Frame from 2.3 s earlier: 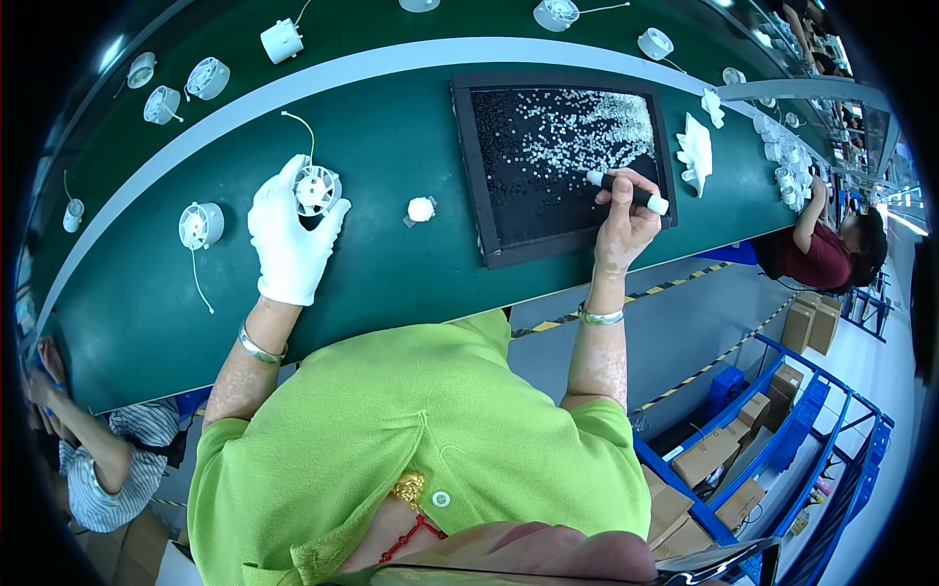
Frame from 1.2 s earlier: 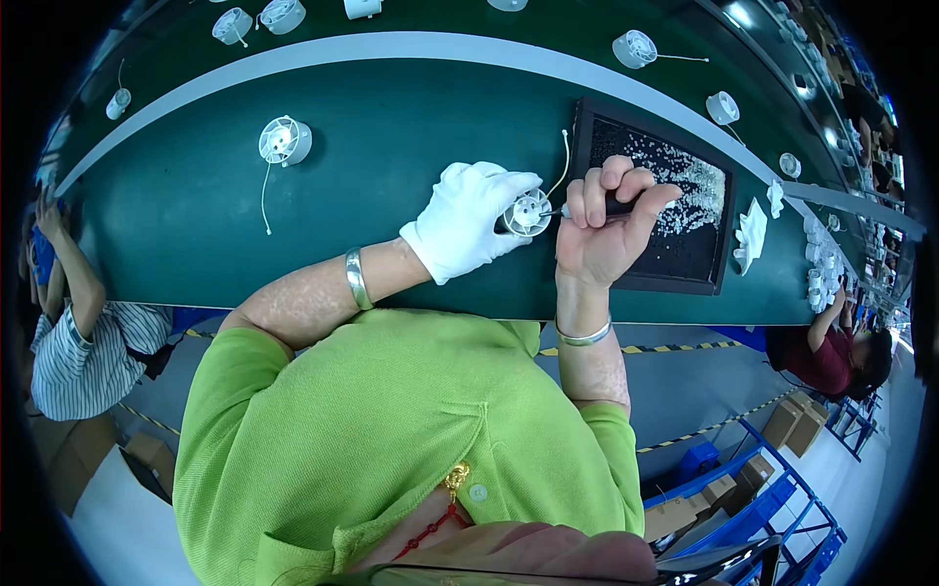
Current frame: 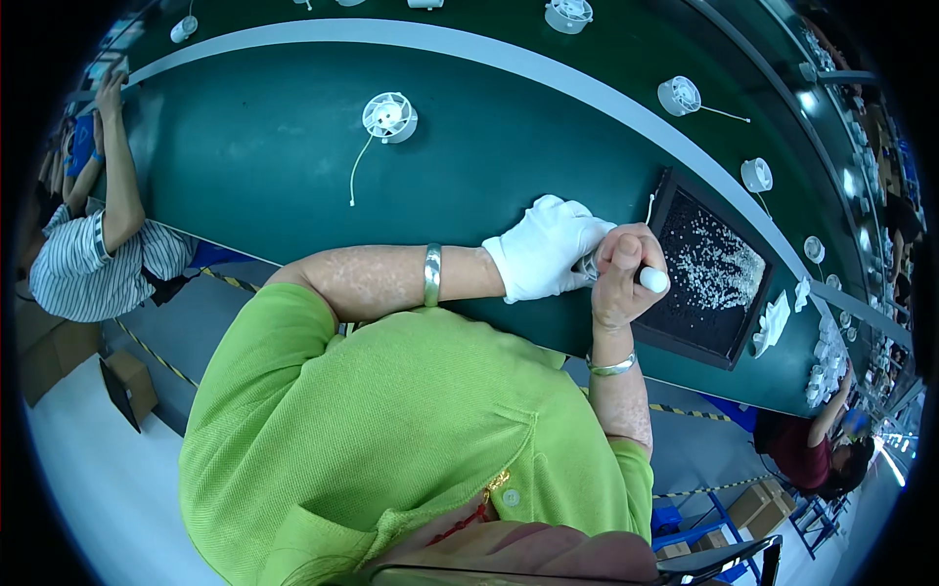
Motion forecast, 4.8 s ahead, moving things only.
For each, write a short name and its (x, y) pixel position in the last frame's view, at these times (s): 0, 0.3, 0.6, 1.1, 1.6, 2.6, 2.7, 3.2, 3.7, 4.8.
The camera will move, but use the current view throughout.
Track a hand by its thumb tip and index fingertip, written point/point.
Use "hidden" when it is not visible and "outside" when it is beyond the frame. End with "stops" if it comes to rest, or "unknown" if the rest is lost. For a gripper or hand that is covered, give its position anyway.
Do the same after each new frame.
black and white screwdriver: (640, 274) (754, 342) (712, 362) (698, 298) (696, 279) (603, 101) (567, 52) (510, 18) (413, 121) (724, 360)
white round fan with wire: (593, 261) hidden hidden hidden hidden outside stops
white round fan with wire: outside outside outside outside outside (308, 108) stops
white round fan with wire: (568, 13) (568, 13) (568, 13) (568, 13) (568, 13) (568, 13) (568, 13) outside (357, 82) (357, 76)
white round fan with wire: (679, 95) (679, 95) (679, 95) (679, 95) (679, 95) (679, 95) (679, 95) (512, 30) (419, 110) (430, 111)
left hand: (586, 271)/(609, 239) (628, 182)/(630, 106) outside outside (302, 7)/outside (308, 137)/(319, 92) (306, 137)/(329, 76) outside (334, 96)/(387, 56) (435, 29)/outside
right hand: (625, 232)/(612, 251) (792, 348)/(743, 330) (743, 359)/(700, 356) (734, 296)/(687, 300) (717, 255)/(681, 273) (560, 93)/(578, 67) (540, 57)/(558, 25) (494, 35)/outside (427, 144)/(421, 88) (736, 356)/(734, 337)

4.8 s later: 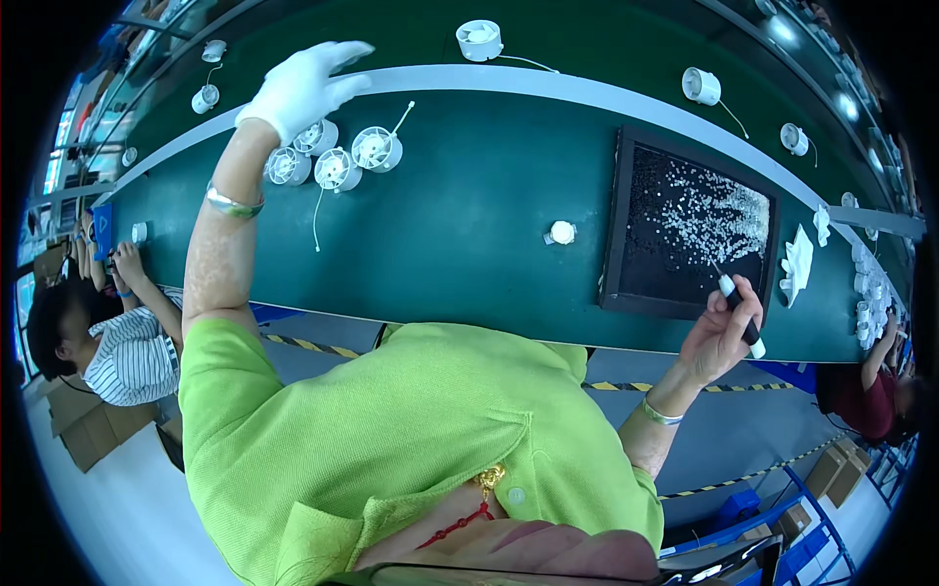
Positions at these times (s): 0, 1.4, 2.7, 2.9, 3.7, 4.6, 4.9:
black and white screwdriver: (741, 315) (736, 286) (733, 283) (746, 292) (753, 299) (760, 291) (677, 242)
white round fan with wire: (376, 148) (376, 148) (376, 148) (376, 148) (376, 148) (585, 246) (575, 242)
white round fan with wire: (478, 40) (500, 170) (503, 172) (505, 158) (238, 77) stops
left hand: (361, 78)/(367, 47) (510, 146)/(500, 122) (513, 203)/(512, 143) (519, 188)/(515, 132) (401, 145)/(387, 91) (580, 278)/(598, 230) (576, 278)/(591, 219)
right hand: (753, 307)/(746, 286) (735, 258)/(727, 260) (726, 253)/(722, 256) (754, 269)/(736, 270) (769, 286)/(749, 276) (809, 313)/(767, 275) (752, 246)/(689, 233)

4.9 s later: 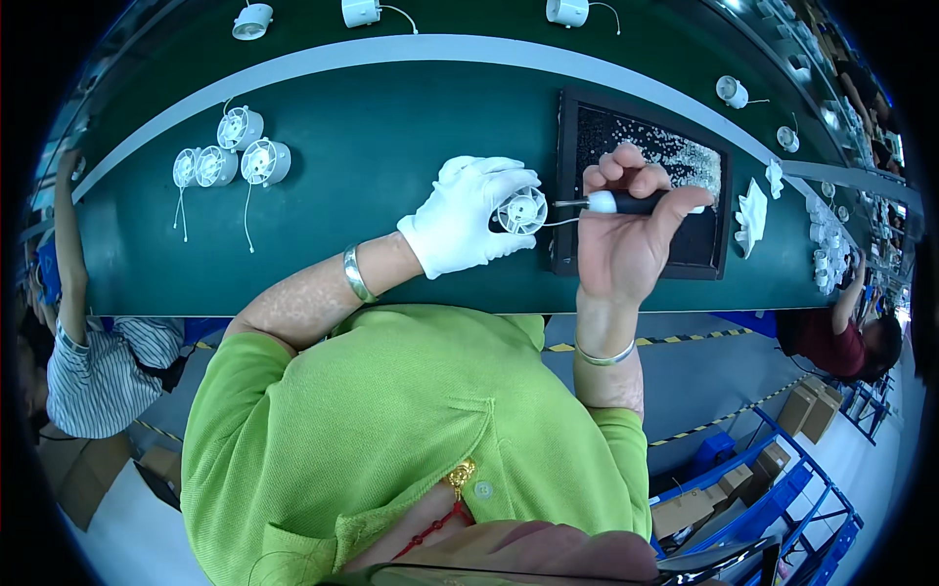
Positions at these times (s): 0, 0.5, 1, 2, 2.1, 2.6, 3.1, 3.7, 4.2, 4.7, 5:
black and white screwdriver: (634, 202) (600, 201) (570, 214) (688, 243) (691, 250) (699, 243) (703, 269) (692, 251) (693, 256) (690, 248) (710, 251)
white round fan with wire: (266, 161) (266, 161) (266, 161) (266, 161) (266, 161) (266, 161) (417, 173) (455, 162) (457, 163) (453, 162) (489, 188)
white round fan with wire: (521, 209) (519, 209) (510, 214) hidden hidden hidden (154, 56) stops
left hand: (525, 246)/(536, 184) (522, 237)/(529, 185) (524, 237)/(529, 190) outside outside (302, 172)/(264, 133) (424, 193)/(421, 138) (455, 190)/(454, 133) (458, 194)/(454, 133) (454, 192)/(451, 136) (488, 218)/(488, 155)
right hand: (714, 203)/(647, 193) (650, 180)/(589, 195) (560, 194)/(546, 214) (757, 271)/(668, 225) (753, 279)/(675, 232) (720, 239)/(699, 215) (716, 247)/(697, 245) (692, 221)/(679, 225) (692, 226)/(679, 231) (686, 217)/(676, 221) (744, 252)/(705, 233)

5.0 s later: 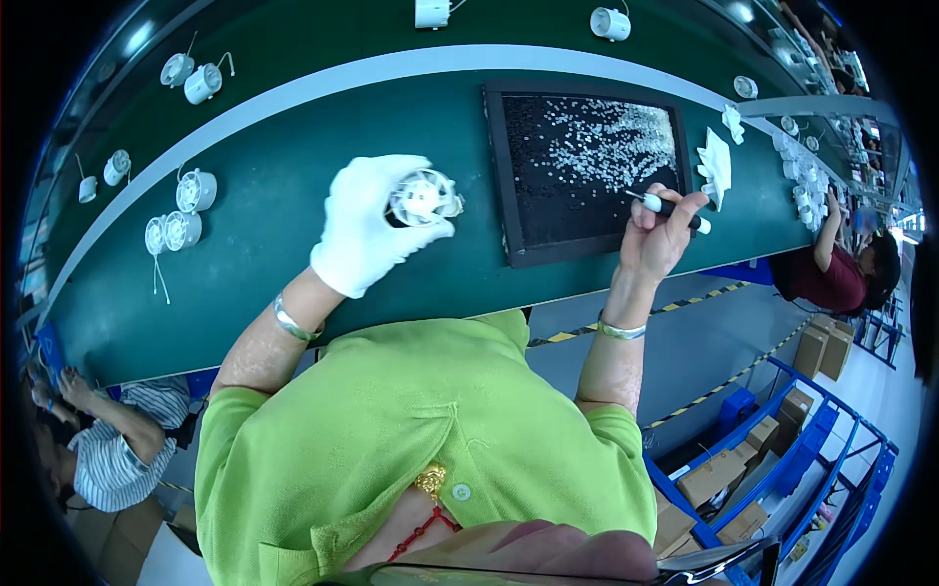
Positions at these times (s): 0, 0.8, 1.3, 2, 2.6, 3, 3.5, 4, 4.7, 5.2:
black and white screwdriver: (673, 212) (540, 180) (518, 184) (577, 184) (672, 229) (685, 239) (652, 206) (647, 209) (651, 211) (654, 218)
white round fan with wire: (423, 198) (463, 203) (453, 204) (381, 193) (191, 96) stops
white round fan with wire: (195, 190) (195, 190) (195, 190) (195, 190) (195, 190) (199, 187) (353, 207) (385, 202) stops
left hand: (437, 226)/(423, 166) (478, 219)/(473, 180) (475, 219)/(472, 177) (468, 200)/(452, 151) (217, 65)/(184, 60) (205, 201)/(195, 156) (356, 232)/(349, 185) (402, 225)/(379, 171) (396, 226)/(381, 174) (397, 225)/(382, 179)
right hand: (710, 206)/(664, 195) (600, 150)/(538, 167) (555, 161)/(510, 184) (636, 170)/(564, 183) (714, 227)/(668, 207) (708, 220)/(674, 216) (649, 177)/(630, 187) (632, 179)/(628, 185) (648, 181)/(631, 191) (647, 188)/(636, 195)

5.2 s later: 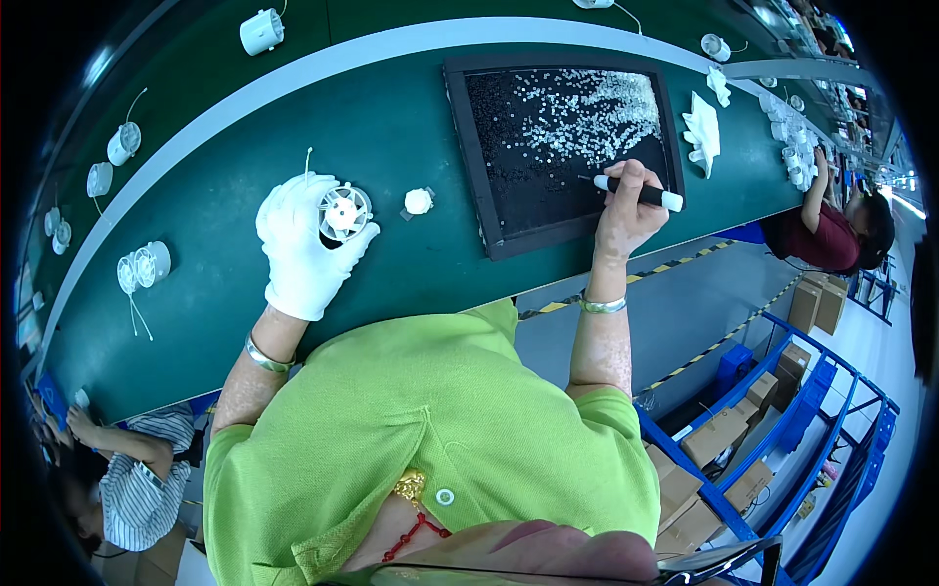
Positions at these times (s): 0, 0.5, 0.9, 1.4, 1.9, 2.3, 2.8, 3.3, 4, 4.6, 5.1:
black and white screwdriver: (638, 192) (641, 188) (650, 180) (516, 167) (490, 181) (464, 215) (640, 186) (657, 208) (582, 226) (568, 225) (608, 220)
white round fan with wire: (151, 264) (151, 264) (151, 264) (151, 264) (151, 264) (151, 264) (151, 264) (151, 264) (281, 228) (342, 193) (340, 188)
white round fan with wire: (343, 212) (341, 214) (426, 202) (427, 203) (425, 206) (414, 219) (318, 57) (165, 102) stops
left hand: (364, 229)/(339, 184) (364, 231)/(339, 182) (445, 229)/(438, 173) (441, 224)/(437, 172) (443, 220)/(436, 174) (438, 218)/(429, 196) (393, 52)/(357, 0) (282, 35)/outside (281, 253)/(273, 198) (366, 214)/(331, 154) (359, 211)/(331, 152)
right hand: (630, 161)/(617, 168) (636, 157)/(619, 165) (710, 175)/(645, 168) (581, 127)/(511, 152) (545, 146)/(481, 175) (408, 183)/(438, 206) (729, 181)/(652, 192) (736, 226)/(655, 189) (575, 200)/(558, 211) (545, 200)/(540, 209) (610, 191)/(587, 200)

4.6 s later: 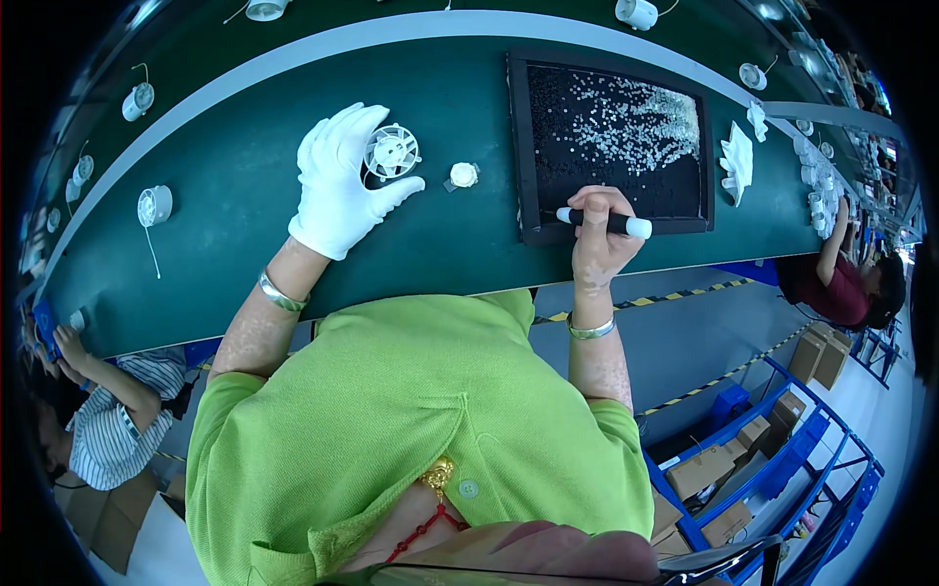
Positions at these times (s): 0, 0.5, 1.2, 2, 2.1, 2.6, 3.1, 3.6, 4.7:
black and white screwdriver: (605, 221) (643, 223) (631, 221) (661, 219) (654, 219) (640, 223) (632, 225) (648, 215) (576, 142)
white round fan with wire: (392, 152) (389, 148) (387, 149) (464, 174) (466, 173) (466, 174) (466, 176) stops
left hand: (410, 179)/(388, 112) (403, 175)/(388, 112) (401, 176)/(391, 115) (462, 209)/(477, 145) (465, 208)/(480, 144) unknown
right hand: (587, 194)/(579, 203) (649, 195)/(625, 202) (617, 185)/(613, 195) (702, 208)/(654, 204) (682, 204)/(643, 201) (645, 192)/(624, 201) (627, 190)/(613, 206) (664, 191)/(631, 197) (660, 126)/(573, 134)

